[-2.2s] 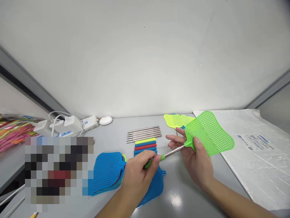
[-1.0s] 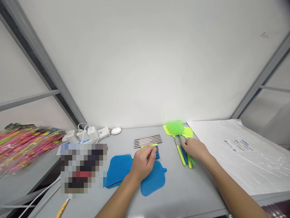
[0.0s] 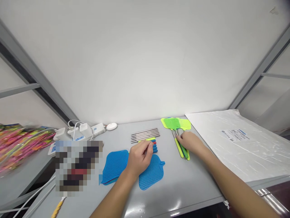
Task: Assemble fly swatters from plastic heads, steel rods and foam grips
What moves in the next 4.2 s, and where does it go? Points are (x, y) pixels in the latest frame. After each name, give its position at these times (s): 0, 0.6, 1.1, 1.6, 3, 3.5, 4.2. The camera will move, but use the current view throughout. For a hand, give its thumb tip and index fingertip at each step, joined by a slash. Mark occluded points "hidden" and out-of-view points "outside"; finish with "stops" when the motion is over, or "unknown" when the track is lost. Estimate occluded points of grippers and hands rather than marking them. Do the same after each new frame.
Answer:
left hand: (151, 145)/(154, 148) (187, 161)/(181, 146) (189, 160)/(185, 144) (187, 158)/(185, 145) (187, 157)/(186, 146) (187, 155)/(186, 145) (187, 156)/(183, 142)
right hand: (177, 135)/(183, 144) (177, 136)/(181, 138) (185, 138)/(191, 145) (185, 136)/(190, 143) (178, 133)/(182, 138) stops

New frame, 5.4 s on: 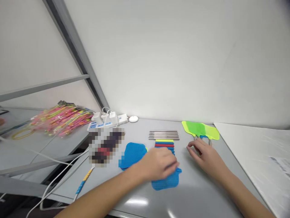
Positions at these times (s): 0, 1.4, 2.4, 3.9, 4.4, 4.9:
telescopic steel rod: (164, 139) (195, 125) (205, 152) hidden (197, 171) (210, 151)
blue foam grip: (164, 153) (164, 153) (164, 153) (169, 157) (173, 164) (190, 158)
left hand: (178, 165)/(174, 165) (179, 172)/(173, 170) (164, 153)/(163, 153) (170, 158)/(172, 156) (175, 165)/(174, 164) (171, 161)/(175, 149)
right hand: (189, 148)/(189, 149) (191, 126)/(194, 123) (194, 146)/(194, 156) unknown

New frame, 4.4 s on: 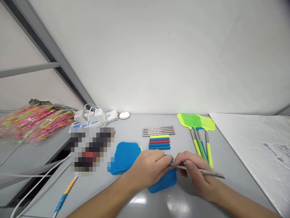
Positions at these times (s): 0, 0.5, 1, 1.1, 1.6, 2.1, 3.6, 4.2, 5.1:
blue plastic swatter head: (163, 179) (163, 179) (163, 179) (163, 179) (163, 179) (163, 179) (154, 189) (157, 196) (155, 199)
telescopic steel rod: (197, 171) (210, 146) (196, 138) (196, 139) (195, 140) (194, 142) (192, 153) (182, 160) (181, 161)
blue foam grip: (169, 163) (188, 155) (185, 153) (185, 153) (185, 153) (184, 155) hidden (212, 146) (207, 141)
left hand: (173, 166)/(171, 164) (168, 161)/(172, 148) (169, 162)/(174, 151) (168, 161)/(174, 150) (167, 160)/(174, 150) (167, 158)/(172, 148) (183, 192)/(174, 172) (174, 170)/(163, 173) (179, 179)/(166, 173)
right hand: (185, 164)/(175, 170) (198, 136)/(199, 153) (187, 132)/(189, 146) (188, 132)/(189, 146) (184, 134)/(181, 149) (182, 135)/(180, 151) (186, 152)/(183, 145) (181, 161)/(177, 159) (183, 166)/(176, 166)

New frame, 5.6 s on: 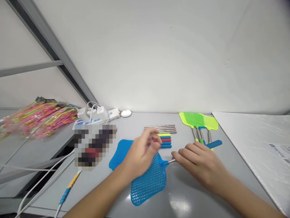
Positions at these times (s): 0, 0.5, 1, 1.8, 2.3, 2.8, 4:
blue plastic swatter head: (149, 180) (155, 145) (155, 145) (144, 133) (142, 130) (138, 121) (143, 132)
telescopic steel rod: (182, 157) (194, 145) (192, 152) (171, 142) (170, 144) (172, 138) (167, 154)
blue foam grip: (213, 145) (229, 146) (228, 155) (191, 148) (191, 151) (188, 148) hidden
left hand: (160, 144)/(160, 136) (158, 138)/(162, 136) (159, 143)/(160, 140) (150, 131)/(147, 131) (138, 126)/(130, 122) (160, 159)/(168, 161) (163, 142)/(174, 152)
right hand: (184, 161)/(175, 158) (186, 147)/(182, 142) (181, 151)/(182, 153) (185, 146)/(188, 154) (184, 151)/(185, 157) (183, 149)/(181, 147) (169, 155)/(181, 172)

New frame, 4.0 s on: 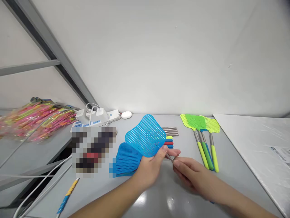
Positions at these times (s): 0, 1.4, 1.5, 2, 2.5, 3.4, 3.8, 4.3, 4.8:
blue plastic swatter head: (146, 136) (63, 119) (57, 129) outside hidden outside hidden hidden (3, 124)
telescopic steel rod: (171, 159) (156, 149) (158, 155) (147, 175) (142, 179) (170, 184) (143, 168) (130, 154) (136, 153)
blue foam grip: hidden (228, 180) (234, 185) outside outside hidden outside outside (236, 195)
left hand: (167, 146)/(178, 156) (118, 133)/(133, 139) (134, 147)/(147, 151) (169, 180)/(183, 181) (128, 210)/(153, 203) (147, 191)/(166, 179) (151, 172)/(166, 169) (162, 158)/(177, 165) (191, 173)/(202, 164)
right hand: (174, 160)/(186, 177) (215, 175)/(223, 181) (219, 178)/(223, 181) (204, 198)/(211, 199) (264, 206)/(268, 207) (259, 205)/(266, 206) (263, 202)/(269, 202) (249, 190)/(251, 190) (219, 191)/(226, 194)

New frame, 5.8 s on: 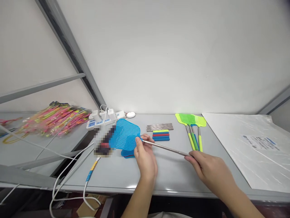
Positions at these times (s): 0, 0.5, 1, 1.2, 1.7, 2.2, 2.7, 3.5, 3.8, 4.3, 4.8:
blue plastic swatter head: (125, 135) (117, 134) (108, 136) (135, 136) (134, 128) (169, 120) (199, 113) (194, 115) stops
telescopic steel rod: (164, 148) (157, 148) (153, 157) (159, 154) (159, 143) (182, 142) (204, 126) (194, 126) (194, 126) (196, 126) (196, 126)
blue foam grip: (197, 160) (180, 158) (174, 167) (171, 164) (170, 149) (189, 153) (208, 134) (196, 132) (196, 133) (198, 136) (198, 136)
left hand: (137, 136)/(145, 137) (131, 136)/(139, 136) (125, 137)/(139, 135) (145, 137)/(160, 138) (147, 128)/(159, 128) (179, 123)/(186, 127) (190, 150)/(195, 151) (189, 152)/(195, 153) (190, 151)/(196, 151) (190, 147)/(193, 145) (191, 149)/(193, 144)
right hand: (188, 158)/(192, 160) (177, 157)/(183, 167) (172, 162)/(179, 175) (166, 155)/(173, 171) (166, 149)/(170, 159) (186, 150)/(183, 145) (207, 130)/(206, 129) (197, 131)/(194, 128) (197, 131)/(194, 128) (206, 131)/(202, 132) (202, 152)/(197, 142)

